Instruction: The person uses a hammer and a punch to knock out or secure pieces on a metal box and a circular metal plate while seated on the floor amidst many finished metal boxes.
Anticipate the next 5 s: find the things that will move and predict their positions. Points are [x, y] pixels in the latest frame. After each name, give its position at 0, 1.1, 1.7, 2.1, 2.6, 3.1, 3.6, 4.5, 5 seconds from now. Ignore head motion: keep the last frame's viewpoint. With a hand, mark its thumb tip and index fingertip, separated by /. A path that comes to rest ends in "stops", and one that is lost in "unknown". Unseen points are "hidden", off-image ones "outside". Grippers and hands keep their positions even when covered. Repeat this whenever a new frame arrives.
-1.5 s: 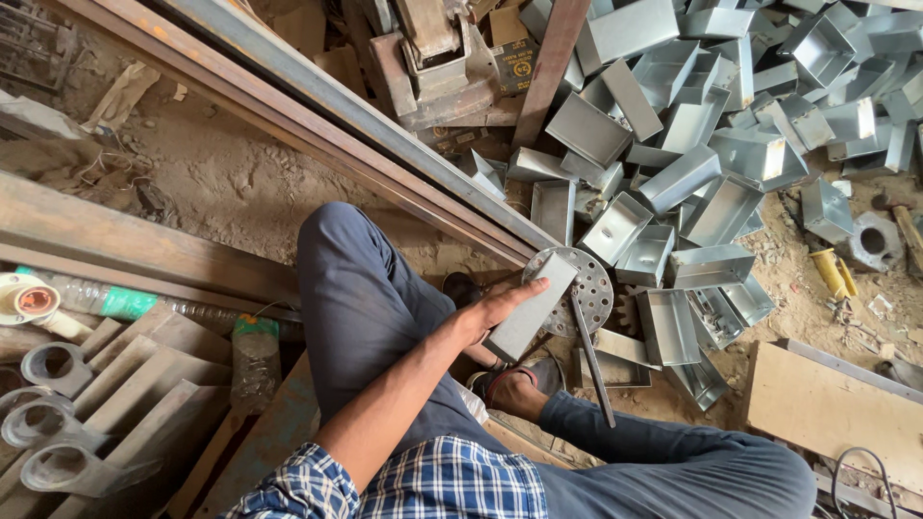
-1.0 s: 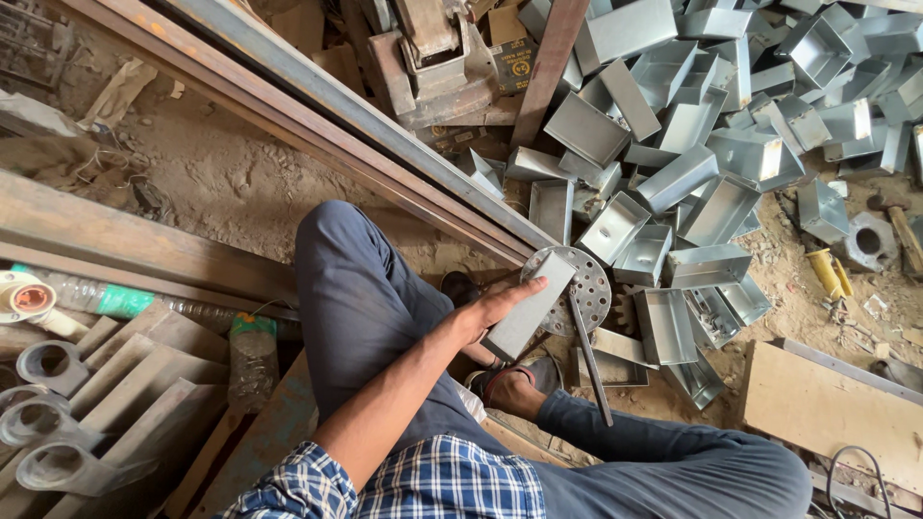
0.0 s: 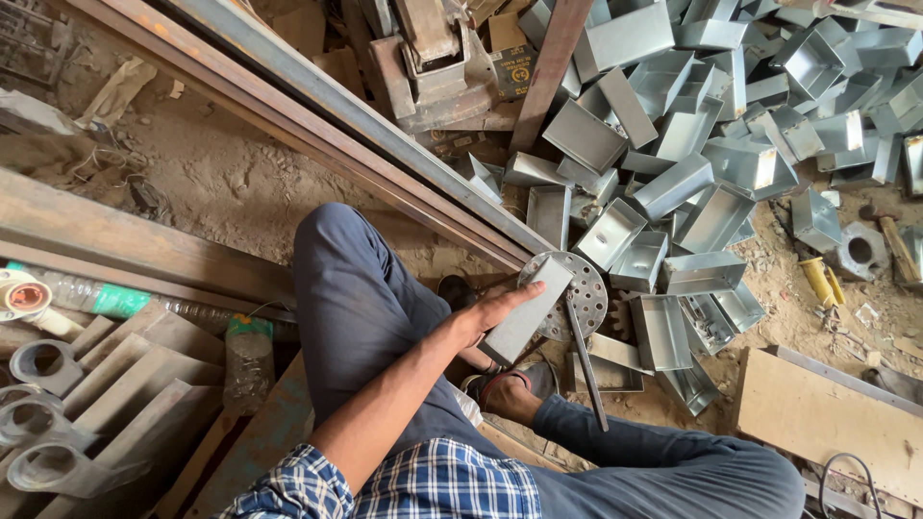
ball-peen hammer with dark metal handle: [581, 347] [581, 347] [581, 347] [581, 347] [581, 347] [581, 347] [581, 347] [581, 347] [589, 330]
right hand: [487, 399]/[485, 392] [489, 401]/[489, 397] [490, 400]/[492, 398] [490, 400]/[493, 399] [492, 401]/[496, 401] [493, 400]/[498, 401] [488, 400]/[493, 396] [496, 380]/[500, 373] [611, 319]/[604, 351]

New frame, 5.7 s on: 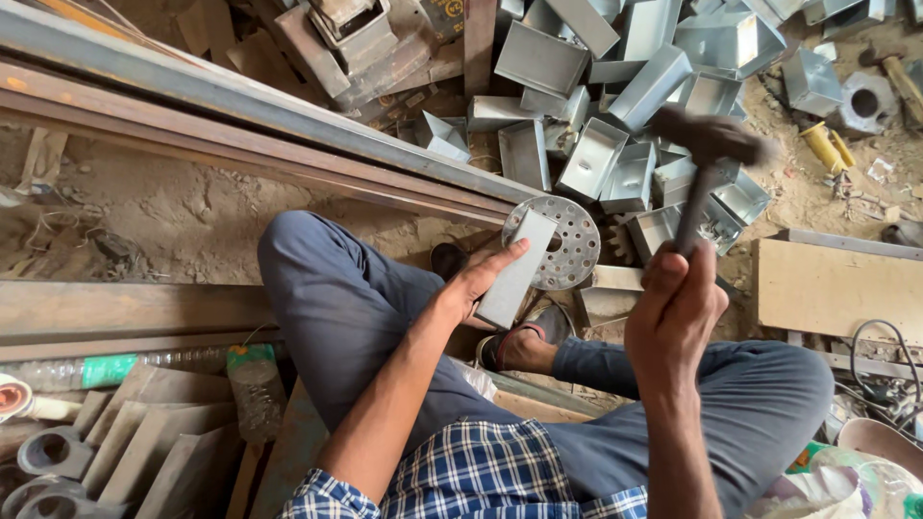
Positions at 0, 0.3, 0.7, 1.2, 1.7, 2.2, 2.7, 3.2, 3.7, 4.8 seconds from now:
galvanized rectangular metal box: [515, 268] [515, 270] [516, 273] [513, 263] [512, 266] [517, 272] [523, 211] [523, 210] [516, 213] [530, 219]
ball-peen hammer with dark metal handle: [698, 187] [569, 229] [620, 218] [630, 215] [667, 220] [695, 205] [666, 232] [663, 208] [681, 213] [646, 256]
left hand: [523, 246]/[526, 251] [525, 248]/[532, 259] [526, 249]/[524, 259] [521, 241]/[526, 262] [521, 243]/[522, 266] [529, 258]/[509, 266] [544, 253]/[496, 185] [543, 252]/[490, 183] [538, 254]/[490, 189] [549, 261]/[507, 193]
right hand: [661, 254]/[646, 272] [582, 266]/[587, 279] [601, 263]/[593, 270] [612, 261]/[601, 272] [628, 263]/[616, 277] [679, 273]/[657, 298] [669, 299]/[669, 333] [652, 278]/[642, 306] [652, 282]/[633, 310] [638, 309]/[625, 341]

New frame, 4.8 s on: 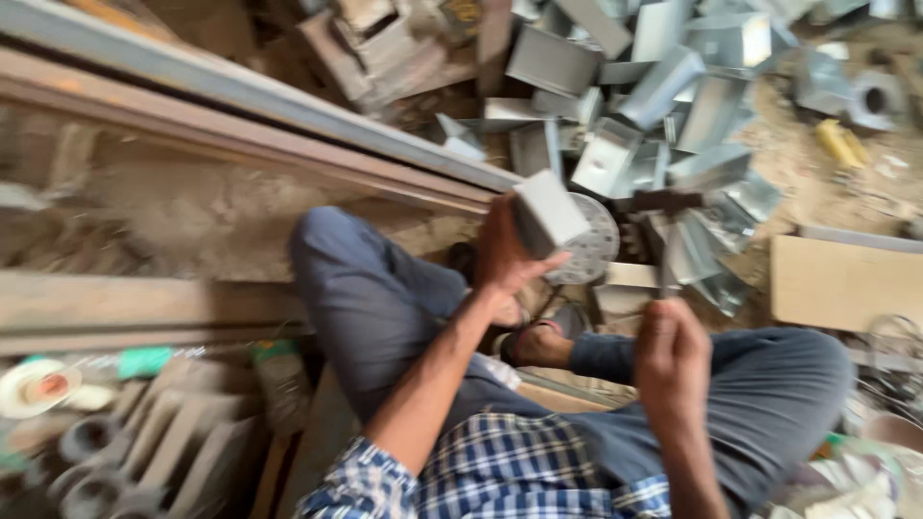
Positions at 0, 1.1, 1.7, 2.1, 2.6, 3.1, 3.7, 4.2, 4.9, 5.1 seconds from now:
galvanized rectangular metal box: [548, 215] [534, 267] stops
ball-peen hammer with dark metal handle: [668, 245] [568, 222] [575, 217] [601, 236] [609, 230] [614, 224] [578, 223] [582, 235] [599, 216] [603, 236]
left hand: [567, 255]/[525, 189] [545, 245]/[544, 252] [540, 242]/[543, 259] [541, 240]/[548, 257] [543, 242]/[544, 254] [543, 238]/[549, 264] [545, 238]/[554, 267] [548, 243]/[551, 264] [544, 240]/[545, 256] [542, 238]/[546, 257]
right hand: [660, 298]/[646, 331] [579, 252]/[588, 265] [591, 261]/[595, 280] [604, 259]/[604, 271] [612, 254]/[609, 264] [617, 252]/[614, 262] [591, 263]/[596, 273] [587, 271]/[591, 290] [606, 264]/[615, 278] [591, 274]/[599, 274]

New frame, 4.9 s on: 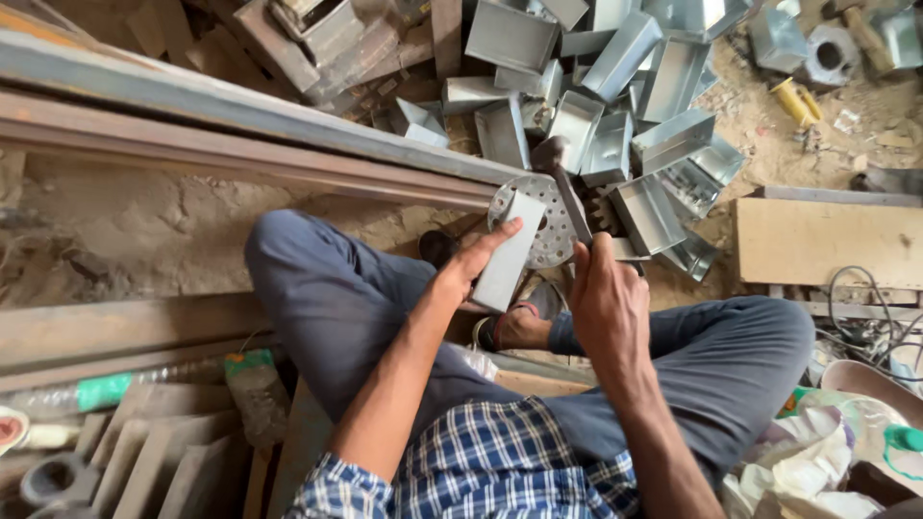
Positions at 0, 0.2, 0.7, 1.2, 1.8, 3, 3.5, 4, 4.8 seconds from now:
galvanized rectangular metal box: [508, 251] [507, 250] [507, 250] [502, 243] [497, 194] [517, 191] [520, 190] [514, 195] [523, 207]
ball-peen hammer with dark metal handle: [570, 198] [575, 218] [556, 216] [584, 236] [605, 228] [787, 238] [715, 228] [689, 226] [622, 227]
left hand: [517, 225]/[520, 241] [515, 223]/[522, 241] [516, 225]/[521, 243] [515, 233]/[473, 212] [531, 227]/[459, 174] [544, 232]/[489, 160] [545, 233]/[485, 155] [546, 242]/[476, 156] [554, 231]/[520, 160]
right hand: [579, 247]/[590, 261] [565, 258]/[574, 257] [564, 256]/[573, 263] [596, 265]/[593, 278] [616, 273]/[620, 237] [729, 303]/[698, 322] [687, 298]/[662, 315] [677, 276]/[648, 302] [622, 264]/[623, 271]

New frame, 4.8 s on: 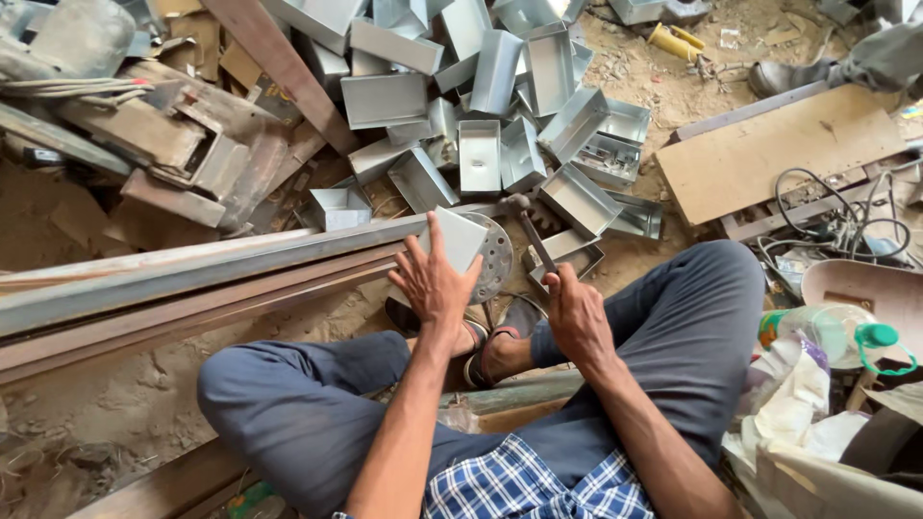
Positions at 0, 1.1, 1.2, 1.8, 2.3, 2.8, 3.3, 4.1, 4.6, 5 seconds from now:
galvanized rectangular metal box: [447, 252] [442, 288] [449, 288] [455, 285] [452, 283] [455, 246] [454, 247] [456, 247] [434, 299] [436, 287]
ball-peen hammer with dark metal handle: [537, 241] [525, 245] [519, 240] [483, 240] [518, 232] [568, 226] [537, 231] [542, 253] [570, 241] [564, 243]
left hand: [485, 262]/[426, 212] [447, 269]/[439, 281] [450, 268]/[424, 280] [454, 265]/[441, 265] [449, 257]/[419, 275] [443, 223]/[405, 249] [444, 225]/[423, 247] [467, 243]/[417, 251] [449, 310]/[416, 281] [459, 297]/[409, 278]
right hand: [549, 275]/[554, 279] [540, 272]/[543, 285] [533, 271]/[537, 285] [505, 269]/[519, 275] [533, 269]/[534, 289] [564, 277]/[562, 291] [548, 267]/[556, 291] [558, 288]/[556, 307] [574, 275]/[563, 298] [576, 273]/[565, 297]

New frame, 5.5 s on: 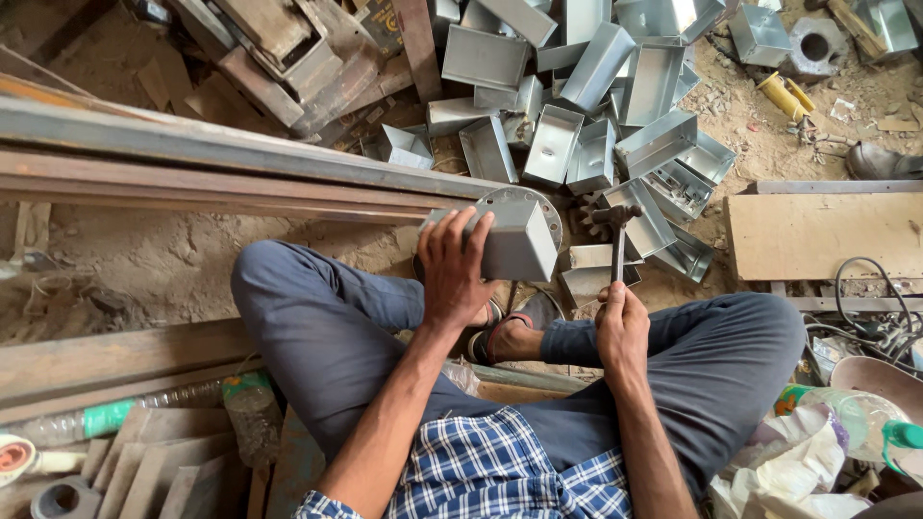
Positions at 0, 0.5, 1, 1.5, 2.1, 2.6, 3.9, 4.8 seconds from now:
galvanized rectangular metal box: [493, 241] [510, 241] [508, 240] [508, 245] [492, 252] [492, 253] [503, 239] [514, 232]
ball-peen hammer with dark metal handle: [619, 249] [628, 232] [596, 241] [565, 248] [584, 198] [508, 225] [613, 242] [607, 222]
left hand: [503, 273]/[488, 216] [523, 280]/[513, 208] [522, 280]/[513, 206] [510, 286]/[499, 207] [496, 303]/[468, 209] [498, 307]/[472, 212] [523, 269]/[529, 195] [527, 251]/[509, 206]
right hand: [617, 283]/[598, 301] [629, 276]/[612, 296] [601, 268]/[595, 291] [573, 271]/[568, 280] [600, 241]/[597, 271] [535, 253]/[548, 274] [617, 282]/[608, 306] [609, 268]/[615, 285]

